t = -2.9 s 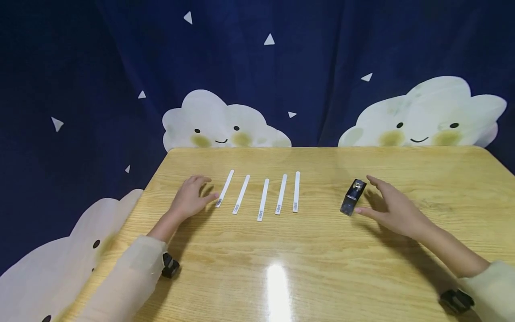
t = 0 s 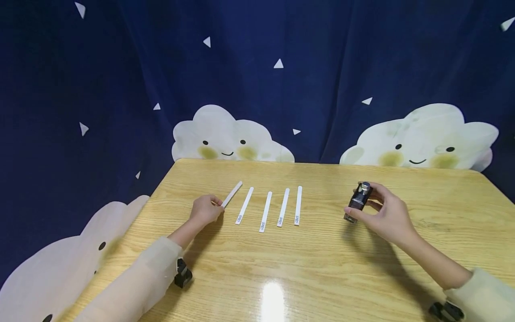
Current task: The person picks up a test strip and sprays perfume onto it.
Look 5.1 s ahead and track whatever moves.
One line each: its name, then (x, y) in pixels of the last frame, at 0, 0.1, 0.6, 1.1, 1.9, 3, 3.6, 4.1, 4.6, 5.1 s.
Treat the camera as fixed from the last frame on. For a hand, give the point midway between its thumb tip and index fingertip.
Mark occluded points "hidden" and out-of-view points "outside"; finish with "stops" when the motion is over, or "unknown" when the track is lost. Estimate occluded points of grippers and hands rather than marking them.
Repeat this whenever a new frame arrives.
black perfume bottle: (358, 201) (357, 201) (351, 207) (343, 216) (342, 208) (333, 212) (337, 210) (334, 210) (338, 213) (346, 217)
white paper test strip: (232, 195) (231, 192) (227, 189) (240, 192) (268, 200) (290, 204) (289, 205) (287, 206) (289, 206) (258, 201)
left hand: (225, 207) (224, 206) (226, 202) (239, 206) (263, 213) (282, 222) (285, 223) (285, 225) (286, 226) (256, 219)
right hand: (355, 197) (353, 197) (347, 199) (340, 204) (339, 198) (324, 203) (326, 203) (324, 202) (328, 205) (336, 210)

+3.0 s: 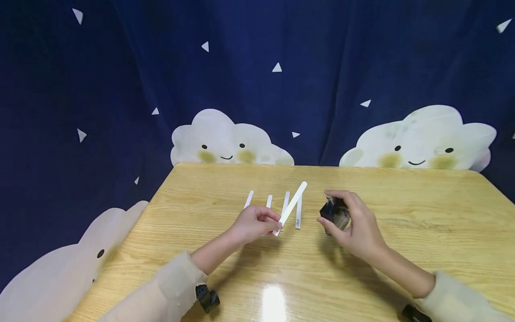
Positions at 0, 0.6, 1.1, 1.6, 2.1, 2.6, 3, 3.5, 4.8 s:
black perfume bottle: (335, 215) (338, 214) (336, 213) (340, 216) (348, 220) (347, 219) (350, 223) (352, 226) (355, 229)
white paper test strip: (291, 207) (290, 210) (293, 212) (297, 214) (264, 210) (239, 208) (230, 211) (223, 211) (225, 206)
white paper test strip: (249, 200) (249, 200) (249, 200) (249, 200) (249, 200) (249, 200) (249, 200) (249, 200) (251, 218)
left hand: (283, 225) (286, 227) (286, 229) (287, 229) (257, 223) (235, 219) (227, 219) (220, 217) (242, 219)
right hand: (325, 206) (327, 206) (325, 205) (329, 208) (338, 213) (338, 213) (341, 216) (342, 219) (343, 224)

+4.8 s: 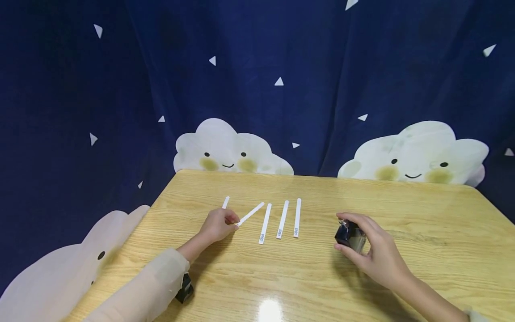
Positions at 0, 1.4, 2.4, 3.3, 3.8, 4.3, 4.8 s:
black perfume bottle: (350, 236) (352, 237) (354, 237) (352, 236) (343, 228) (331, 215) (324, 209)
white paper test strip: (249, 215) (251, 219) (247, 211) (257, 206) (272, 205) (280, 207) (286, 209)
left hand: (241, 225) (238, 225) (237, 216) (250, 217) (268, 222) (278, 225) (282, 226)
right hand: (339, 230) (340, 232) (343, 232) (341, 230) (332, 223) (319, 209) (313, 203)

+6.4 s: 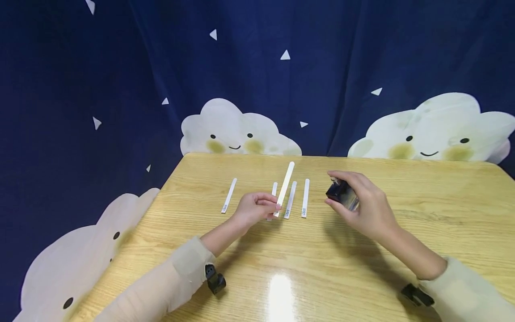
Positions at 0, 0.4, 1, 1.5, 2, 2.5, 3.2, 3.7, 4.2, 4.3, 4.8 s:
black perfume bottle: (342, 194) (353, 197) (359, 200) (359, 201) (361, 203) (365, 204) (367, 207) (368, 209) stops
white paper test strip: (284, 189) (266, 188) (250, 194) (244, 194) (245, 188) stops
white paper test strip: (274, 190) (274, 190) (274, 190) (274, 190) (274, 190) (273, 203) (268, 200) (275, 199) (275, 206) (274, 206) (270, 204)
left hand: (282, 206) (266, 203) (250, 203) (244, 203) (250, 200) (272, 208) (263, 207) stops
right hand: (330, 187) (341, 190) (347, 193) (347, 194) (349, 195) (352, 198) (354, 200) (356, 202) stops

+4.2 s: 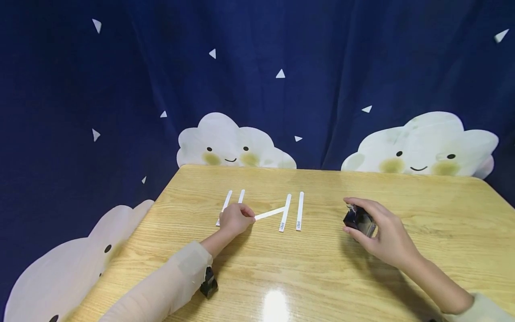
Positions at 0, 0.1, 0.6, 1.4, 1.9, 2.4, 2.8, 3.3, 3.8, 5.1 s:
black perfume bottle: (359, 221) (359, 221) (359, 222) (351, 220) (340, 214) (329, 203) (331, 199) (333, 199) (333, 205) (341, 212)
white paper test strip: (269, 214) (269, 214) (266, 210) (270, 209) (275, 215) (278, 203) (281, 198) (281, 196) (287, 194) (264, 197)
left hand: (256, 218) (256, 218) (256, 219) (261, 220) (269, 227) (273, 217) (275, 213) (277, 211) (281, 208) (263, 208)
right hand: (347, 214) (347, 214) (346, 216) (339, 214) (327, 209) (318, 198) (320, 194) (321, 193) (322, 198) (331, 202)

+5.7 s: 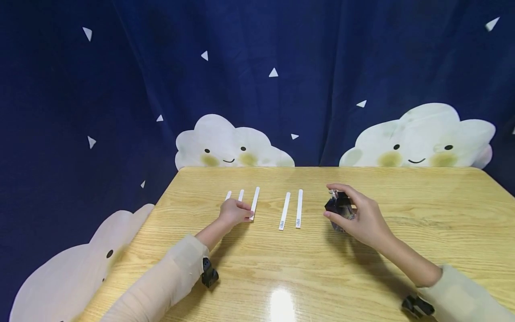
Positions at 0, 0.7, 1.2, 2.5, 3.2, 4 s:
white paper test strip: (284, 211) (284, 211) (284, 211) (273, 205) (282, 207) (283, 208)
left hand: (255, 212) (258, 210) (276, 214) stops

